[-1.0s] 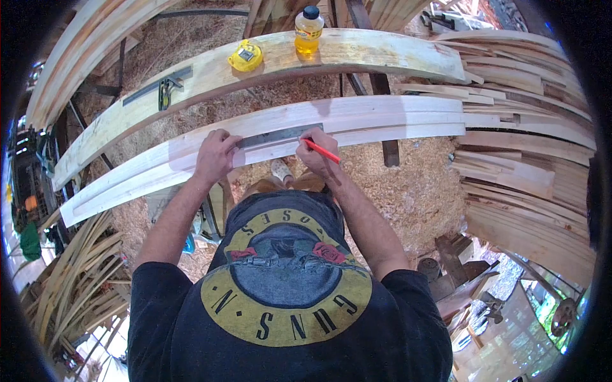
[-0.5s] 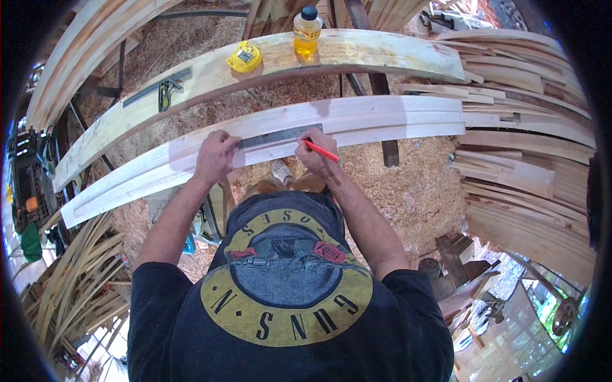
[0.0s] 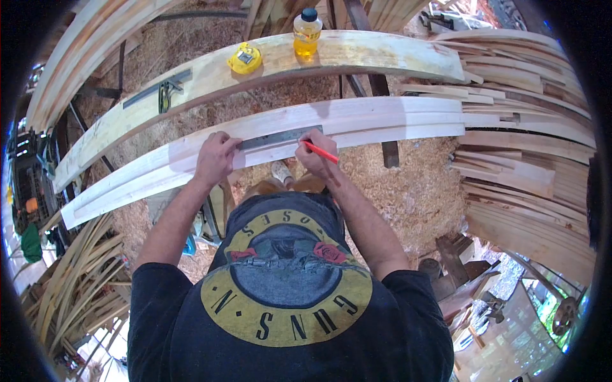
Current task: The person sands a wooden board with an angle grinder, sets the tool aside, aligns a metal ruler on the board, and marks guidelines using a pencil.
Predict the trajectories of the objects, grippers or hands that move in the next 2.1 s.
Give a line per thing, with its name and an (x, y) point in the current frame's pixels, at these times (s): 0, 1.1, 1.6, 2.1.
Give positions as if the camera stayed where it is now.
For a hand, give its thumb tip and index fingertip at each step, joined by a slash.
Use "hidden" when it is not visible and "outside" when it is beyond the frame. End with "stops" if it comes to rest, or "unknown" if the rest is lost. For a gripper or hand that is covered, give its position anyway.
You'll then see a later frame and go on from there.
red carpenter pencil: (320, 151) (346, 155) (328, 154) (316, 154)
right hand: (300, 144)/(303, 140) (324, 144)/(323, 142) (305, 144)/(306, 140) (294, 146)/(296, 141)

